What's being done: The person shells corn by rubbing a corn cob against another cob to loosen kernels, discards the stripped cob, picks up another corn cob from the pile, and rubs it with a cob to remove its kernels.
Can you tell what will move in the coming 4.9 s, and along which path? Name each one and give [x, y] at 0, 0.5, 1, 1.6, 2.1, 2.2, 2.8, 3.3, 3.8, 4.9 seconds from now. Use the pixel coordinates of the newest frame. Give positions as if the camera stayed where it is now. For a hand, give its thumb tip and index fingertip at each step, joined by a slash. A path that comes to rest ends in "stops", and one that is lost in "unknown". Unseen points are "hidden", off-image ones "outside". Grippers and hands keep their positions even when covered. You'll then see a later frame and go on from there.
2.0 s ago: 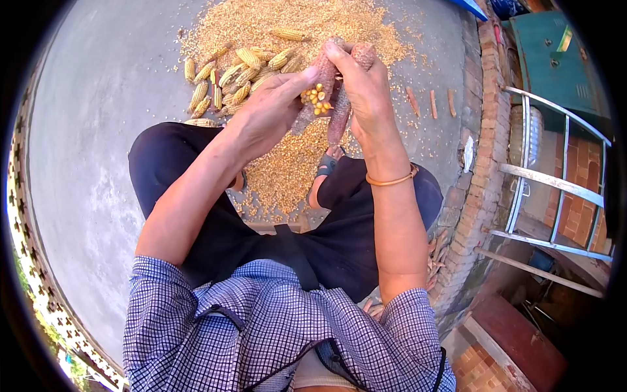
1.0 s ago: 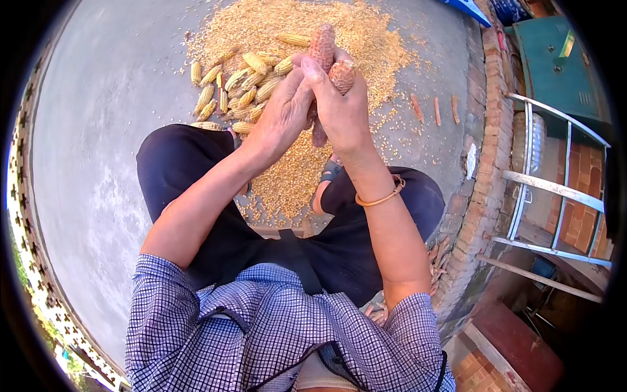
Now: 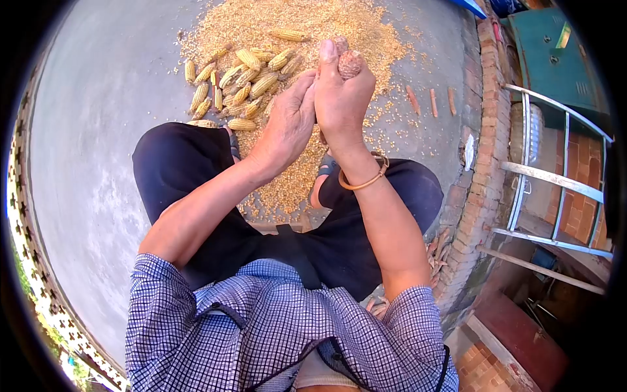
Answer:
nearly stripped corn cob with a grey tip: [338, 49] [323, 88] [321, 89] [319, 80] [327, 73] [328, 73] [325, 72] [323, 78] [317, 81] [331, 91]
bare reddish corn cob: [348, 71] [343, 103] [355, 64] [352, 101] [362, 103] [362, 104] [358, 105] [352, 108] [353, 109] [366, 111]
left hand: [321, 83]/[332, 76] [310, 75]/[327, 89] [334, 92]/[342, 103] [314, 70]/[334, 95] [318, 79]/[333, 77] [319, 80]/[333, 78] [312, 77]/[325, 72] [300, 64]/[315, 88] [293, 62]/[316, 85] [309, 71]/[335, 99]
right hand: [322, 46]/[322, 63] [333, 45]/[324, 58] [332, 45]/[332, 56] [340, 42]/[332, 43] [351, 46]/[350, 57] [352, 46]/[351, 57] [351, 45]/[344, 54] [349, 46]/[350, 50] [347, 48]/[342, 51] [359, 50]/[355, 46]

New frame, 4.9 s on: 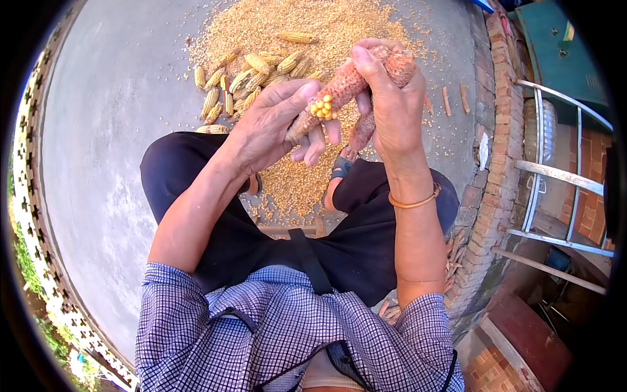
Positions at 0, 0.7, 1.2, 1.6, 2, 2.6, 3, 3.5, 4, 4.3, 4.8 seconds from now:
nearly stripped corn cob with a grey tip: [333, 96] [333, 102] [338, 101] [340, 100] [337, 100] [333, 91] [333, 96] [333, 97] [340, 94] [341, 95] [342, 84]
bare reddish corn cob: [369, 116] [378, 82] [364, 117] [363, 117] [364, 116] [365, 115] [362, 117] [364, 117] [367, 115] [366, 116] [383, 97]
left hand: [308, 77]/[338, 103] [319, 81]/[337, 105] [321, 88]/[343, 107] [329, 95]/[341, 115] [323, 82]/[340, 108] [312, 73]/[335, 103] [316, 83]/[334, 110] [320, 82]/[336, 103] [313, 80]/[335, 92] [330, 105]/[343, 91] [327, 110]/[334, 81]
right hand: [359, 52]/[356, 48] [345, 59]/[351, 59] [359, 56]/[355, 60] [355, 57]/[354, 61] [353, 54]/[355, 61] [352, 54]/[346, 43] [347, 52]/[349, 50] [348, 57]/[351, 66] [359, 49]/[353, 51] [359, 52]/[358, 57] [361, 51]/[370, 37]

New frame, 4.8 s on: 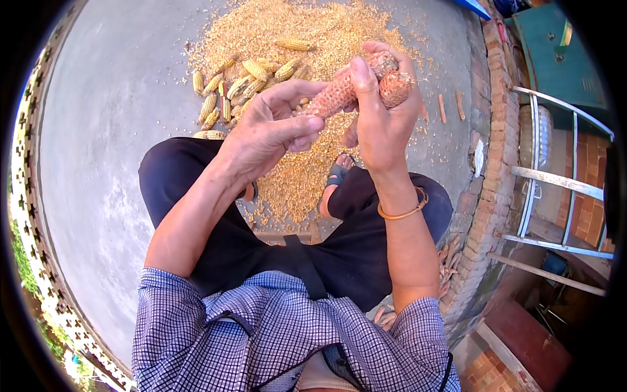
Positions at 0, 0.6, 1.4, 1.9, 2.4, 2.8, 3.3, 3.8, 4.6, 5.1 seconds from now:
nearly stripped corn cob with a grey tip: [338, 95] [330, 83] [308, 70] [300, 67] [421, 59] hidden hidden hidden hidden hidden
bare reddish corn cob: [377, 108] [375, 116] [386, 109] [382, 110] [468, 99] [458, 104] [442, 111] [422, 120] [351, 135] [348, 140]
left hand: [322, 120]/[330, 91] [303, 112]/[315, 82] [283, 82]/[292, 53] [273, 74]/[290, 52] [306, 125]/[329, 113] [308, 177]/[319, 164] [321, 187]/[330, 173] [308, 205]/[319, 186] [293, 212]/[302, 193] [297, 211]/[303, 195]
right hand: [357, 63]/[366, 48] [373, 67]/[374, 49] [351, 82]/[356, 55] [344, 89]/[350, 73] [444, 76]/[446, 72] [434, 235]/[435, 231] [447, 254]/[454, 257] [406, 103]/[418, 75] [354, 138]/[351, 119] [354, 140]/[350, 121]

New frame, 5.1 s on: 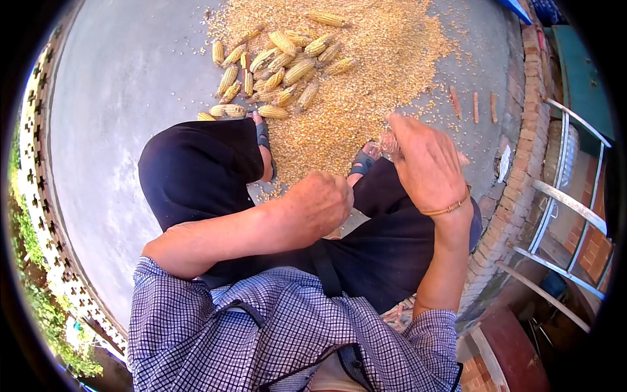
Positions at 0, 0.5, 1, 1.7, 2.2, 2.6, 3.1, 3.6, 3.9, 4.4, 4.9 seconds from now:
bare reddish corn cob: [392, 145] [390, 147] [399, 150] [407, 137] [395, 129] [387, 125] [393, 127] [403, 121] [484, 102] [500, 119] [465, 112]
half-shelled red cob with yellow kernels: [247, 74] [247, 74] [247, 74] [247, 74] [247, 76] [248, 77] [228, 21] hidden [451, 3] [427, 90] [392, 103]
left hand: [323, 212]/[331, 196] [323, 211]/[330, 195] [273, 88]/[285, 55] [250, 88]/[247, 84] [251, 90]/[242, 89] [249, 94]/[241, 89] [216, 47]/[235, 27] outside [380, 26]/[446, 34] [381, 79]/[437, 132] [395, 102]/[404, 107]
right hand: [398, 145]/[396, 123] [397, 147]/[394, 121] [403, 154]/[399, 121] [405, 139]/[399, 101] [394, 129]/[387, 94] [391, 126]/[382, 91] [396, 131]/[392, 94] [407, 122]/[414, 104] [461, 78]/[459, 59] [502, 73]/[482, 36] [467, 62]/[440, 46]

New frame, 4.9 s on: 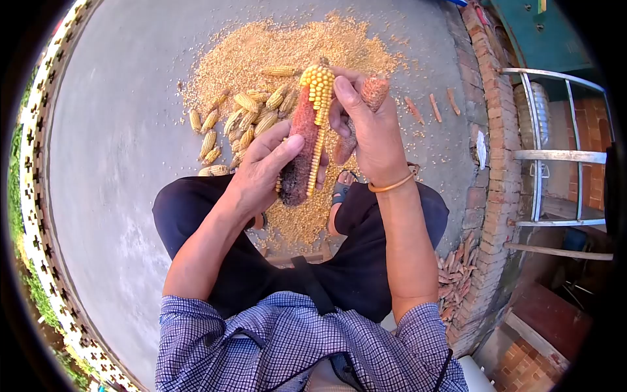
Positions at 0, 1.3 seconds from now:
bare reddish corn cob: [361, 118] [347, 120]
left hand: [298, 133]/[318, 133] [313, 143]/[307, 147]
right hand: [339, 81]/[330, 77] [336, 78]/[319, 89]

